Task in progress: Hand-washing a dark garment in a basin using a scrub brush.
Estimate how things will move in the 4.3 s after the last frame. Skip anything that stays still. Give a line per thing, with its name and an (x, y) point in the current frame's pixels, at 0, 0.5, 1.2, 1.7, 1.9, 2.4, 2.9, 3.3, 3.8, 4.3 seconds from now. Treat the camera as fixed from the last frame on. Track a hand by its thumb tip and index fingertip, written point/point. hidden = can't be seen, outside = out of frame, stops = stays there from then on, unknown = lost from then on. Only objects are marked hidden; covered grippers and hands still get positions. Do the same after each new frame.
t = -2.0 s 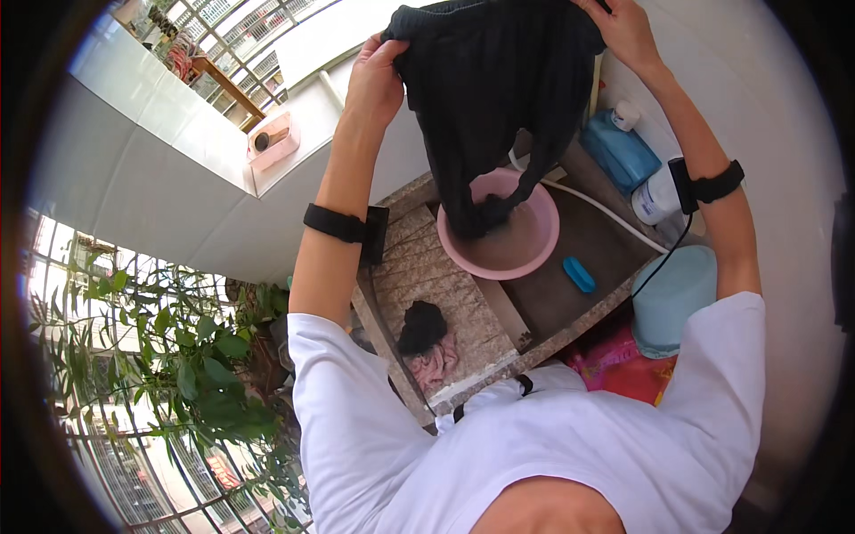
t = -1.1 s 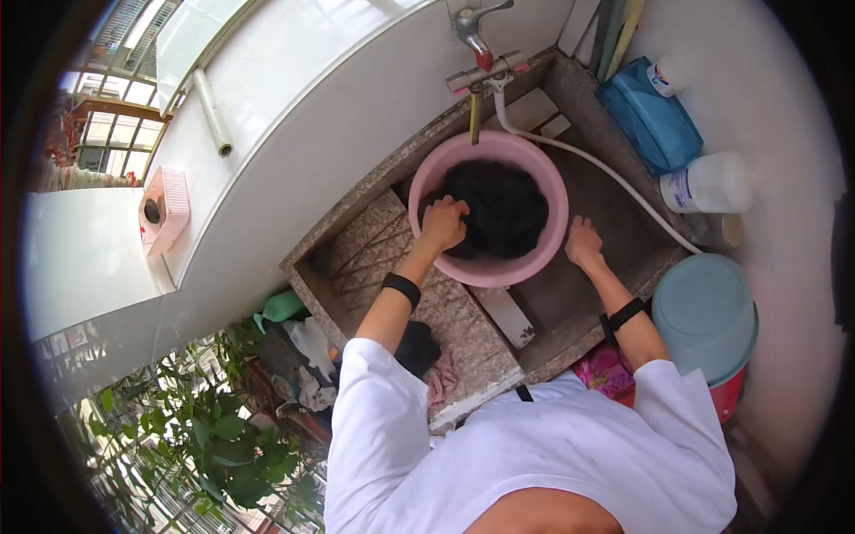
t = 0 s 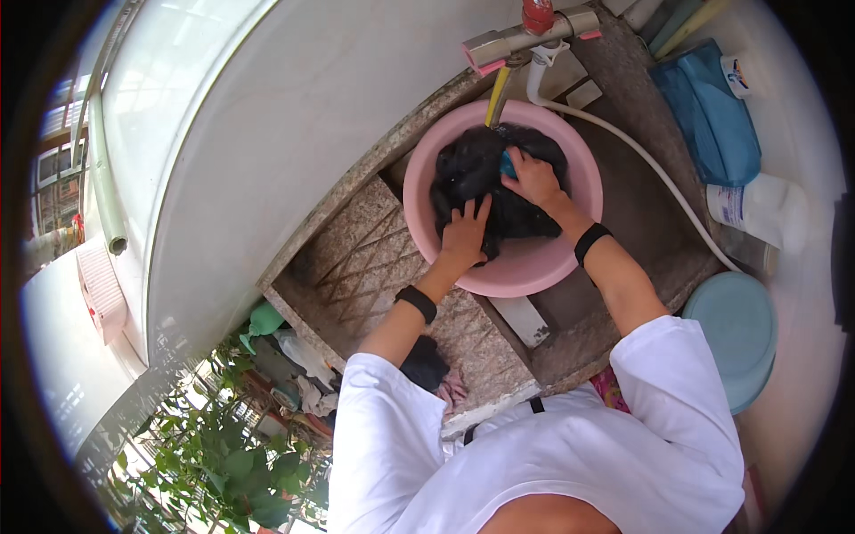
black drawstring trousers: (488, 180) (503, 183) (490, 180) (478, 185) (472, 191) (473, 181) (470, 191) (469, 206) (464, 228) (464, 237)
blue scrub brush: (510, 164) (445, 225) (510, 205) (502, 211) (524, 178) (515, 175) (506, 210) (514, 184) (522, 173) (510, 161)
left hand: (487, 264)/(482, 201) (434, 231)/(435, 222) (411, 237)/(417, 226) (376, 229)/(382, 220) (395, 246)/(394, 221) (455, 220)/(454, 203) (442, 241)/(438, 230) (449, 267)/(439, 256) (453, 306)/(457, 297) (454, 322)/(460, 316)
right hand: (506, 178)/(512, 153) (448, 233)/(450, 205) (506, 224)/(496, 202) (497, 226)/(489, 204) (520, 197)/(516, 172) (504, 174)/(513, 153) (494, 210)/(498, 185) (513, 198)/(510, 180) (518, 188)/(513, 171) (512, 182)/(507, 162)

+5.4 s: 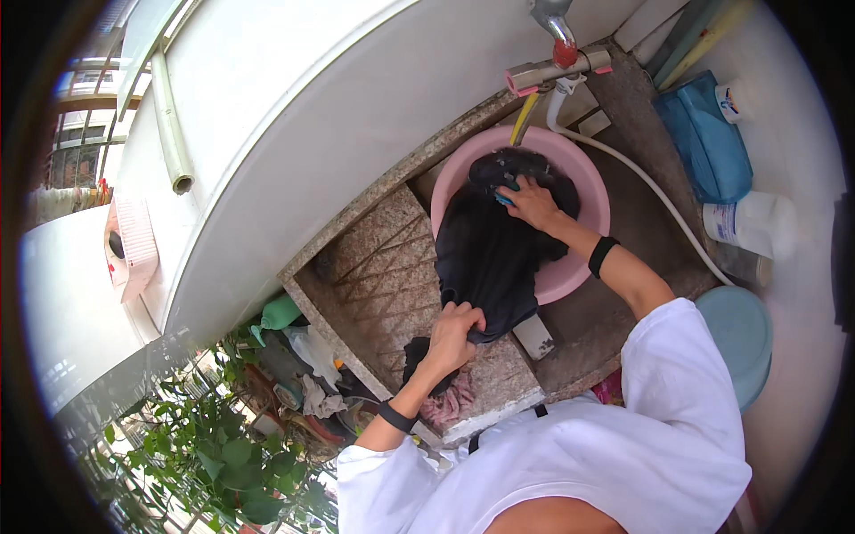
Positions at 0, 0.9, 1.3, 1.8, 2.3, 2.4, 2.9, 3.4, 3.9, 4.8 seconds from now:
black drawstring trousers: (492, 248) (517, 227) (495, 254) (511, 223) (492, 236) (503, 229) (493, 223) (489, 225) (467, 254) (468, 256)
blue scrub brush: (508, 195) (465, 248) (480, 238) (490, 256) (555, 175) (563, 187) (463, 234) (458, 241) (481, 243) (500, 219)
left hand: (476, 333)/(477, 325) (456, 280)/(453, 256) (451, 299)/(448, 276) (463, 308)/(456, 281) (430, 289)/(412, 252) (487, 273)/(475, 227) (447, 252)/(447, 236) (435, 264)/(433, 252) (462, 299)/(469, 291) (457, 310)/(466, 314)
right hand: (511, 213)/(502, 196) (483, 257)/(469, 237) (488, 250)/(476, 230) (493, 259)/(482, 241) (545, 190)/(548, 165) (552, 201)/(558, 175) (474, 243)/(470, 213) (475, 249)/(467, 222) (491, 259)/(477, 237) (499, 239)/(492, 213)

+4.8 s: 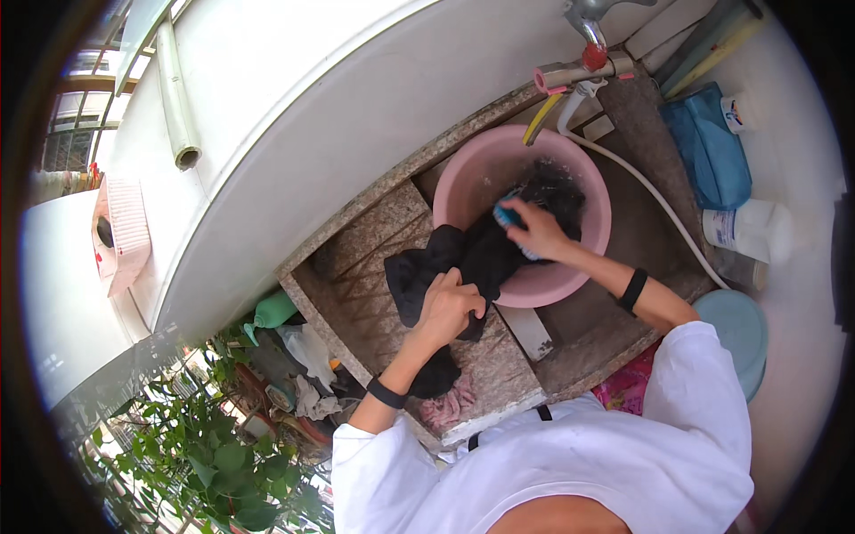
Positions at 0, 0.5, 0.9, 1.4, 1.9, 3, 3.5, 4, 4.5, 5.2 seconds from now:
black drawstring trousers: (478, 254) (487, 257) (491, 263) (479, 242) (474, 254) (472, 262) (457, 265) (496, 238) (486, 244) (439, 284)
blue scrub brush: (509, 218) (514, 210) (525, 185) (517, 183) (478, 231) (482, 235) (473, 245) (550, 220) (557, 187) (497, 242)
left hand: (465, 309)/(475, 313) (472, 333)/(478, 338) (459, 351)/(468, 353) (395, 310)/(400, 299) (459, 270)/(458, 260) (458, 264)/(447, 248) (436, 259)/(440, 257) (477, 270)/(472, 229) (454, 285)/(452, 259) (469, 301)/(492, 290)
right hand: (508, 238)/(501, 211) (512, 229)/(506, 204) (522, 206)/(513, 183) (521, 200)/(513, 179) (493, 233)/(485, 212) (503, 250)/(495, 225) (498, 245)/(492, 222) (541, 214)/(552, 192) (541, 212)/(539, 189) (512, 250)/(508, 224)

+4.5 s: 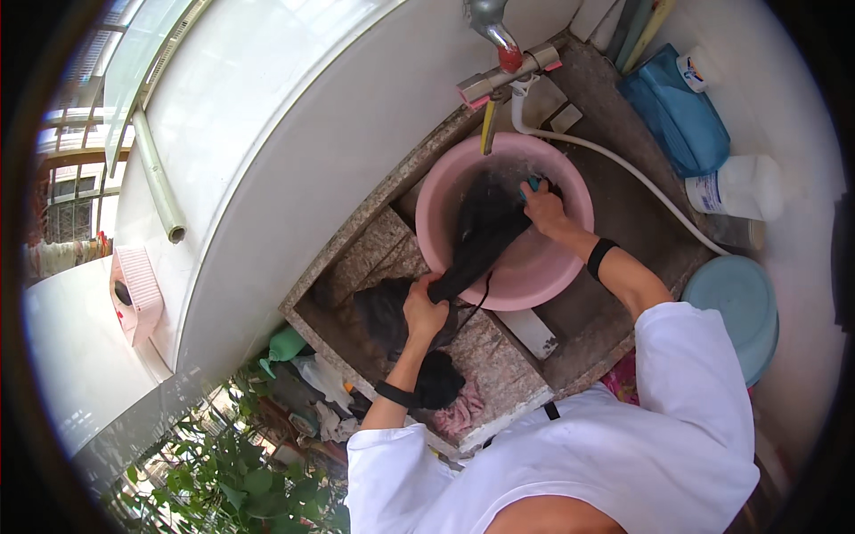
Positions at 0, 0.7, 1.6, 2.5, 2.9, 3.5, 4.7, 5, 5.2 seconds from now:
black drawstring trousers: (468, 256) (428, 301) (457, 282) (456, 295) (422, 282) (431, 270) (493, 221) (493, 212) (495, 222)
blue scrub brush: (532, 187) (479, 252) (503, 192) (522, 186) (519, 209) (494, 262) (508, 192) stops
left hand: (444, 300)/(438, 276) (460, 313)/(479, 299) (452, 324)/(459, 301) (467, 314)/(455, 287) (399, 325)/(363, 299) (390, 301)/(389, 293) (480, 219)/(449, 203) (480, 217)/(452, 199) (471, 218)/(452, 208)
right hand: (521, 214)/(514, 193) (495, 257)/(487, 233) (506, 216)/(495, 197) (527, 212)/(514, 192) (523, 234)/(515, 220) (490, 295)/(484, 274) (512, 217)/(505, 190) (504, 209)/(500, 185) (507, 206)/(507, 183)

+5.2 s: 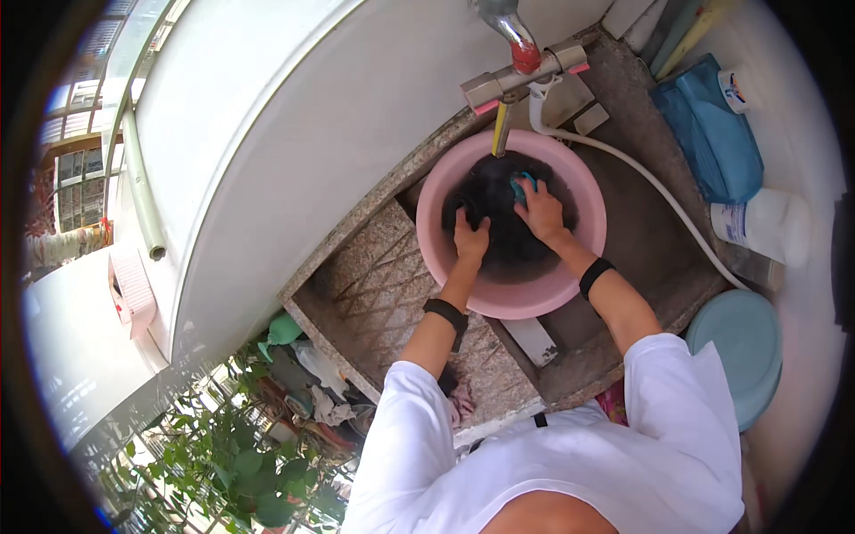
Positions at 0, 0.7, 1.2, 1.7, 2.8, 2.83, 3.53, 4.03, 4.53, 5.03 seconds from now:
black drawstring trousers: (506, 220) (488, 199) (478, 200) (504, 200) (513, 217) (513, 220) (498, 246) (502, 240) (505, 242) (475, 267)
blue scrub brush: (522, 188) (513, 208) (503, 217) (496, 234) (476, 256) (482, 247) (502, 190) (502, 187) (490, 190) (503, 185)
left hand: (481, 214)/(463, 201) (436, 218)/(441, 211) (415, 224)/(426, 216) (440, 236)/(449, 225) (448, 269)/(465, 272) (453, 270)/(470, 272) (462, 297)/(467, 292) (481, 277)/(475, 273) (474, 311)/(466, 289) (432, 324)/(423, 298)
right hand: (520, 205)/(522, 181) (505, 220)/(514, 196) (494, 226)/(504, 202) (498, 237)/(501, 211) (497, 259)/(485, 234) (504, 254)/(489, 232) (506, 208)/(503, 190) (504, 205)/(499, 185) (490, 201)/(486, 181) (505, 206)/(498, 184)

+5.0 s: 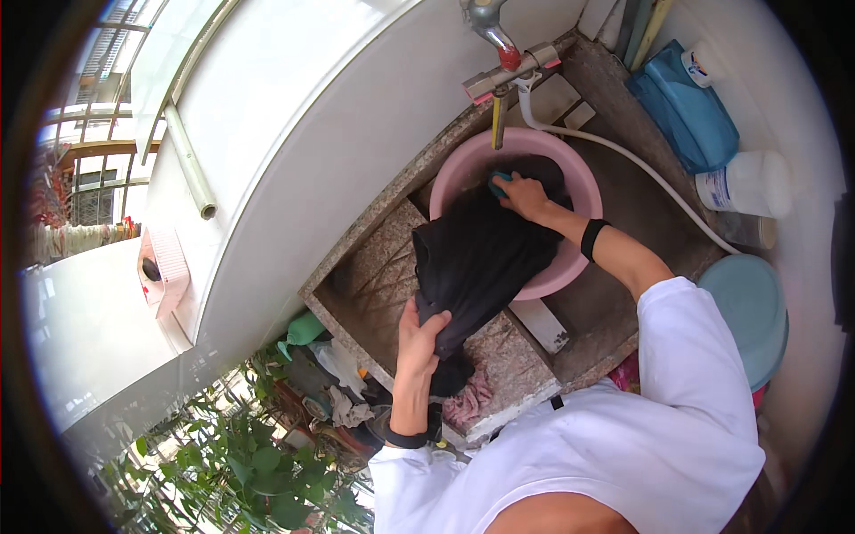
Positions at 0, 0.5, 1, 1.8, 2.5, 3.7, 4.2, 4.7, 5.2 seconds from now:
black drawstring trousers: (481, 254) (485, 230) (463, 248) (465, 234) (478, 248) (480, 245) (505, 248) (467, 245) (465, 244)
blue scrub brush: (501, 184) (457, 269) (554, 194) (490, 224) (532, 205) (527, 218) (545, 172) (525, 192) (522, 199)
left hand: (446, 309)/(436, 287) (418, 273)/(426, 264) (405, 305)/(376, 292) (466, 263)/(459, 250) (462, 289)/(454, 282) (482, 288)/(469, 254) (477, 296)/(465, 266) (457, 295)/(437, 279) (434, 305)/(414, 278)
right hand: (505, 203)/(496, 184) (467, 282)/(457, 254) (544, 214)/(536, 202) (500, 240)/(482, 219) (529, 228)/(519, 204) (522, 209)/(520, 190) (544, 175)/(539, 144) (532, 216)/(518, 196) (526, 221)/(514, 198)

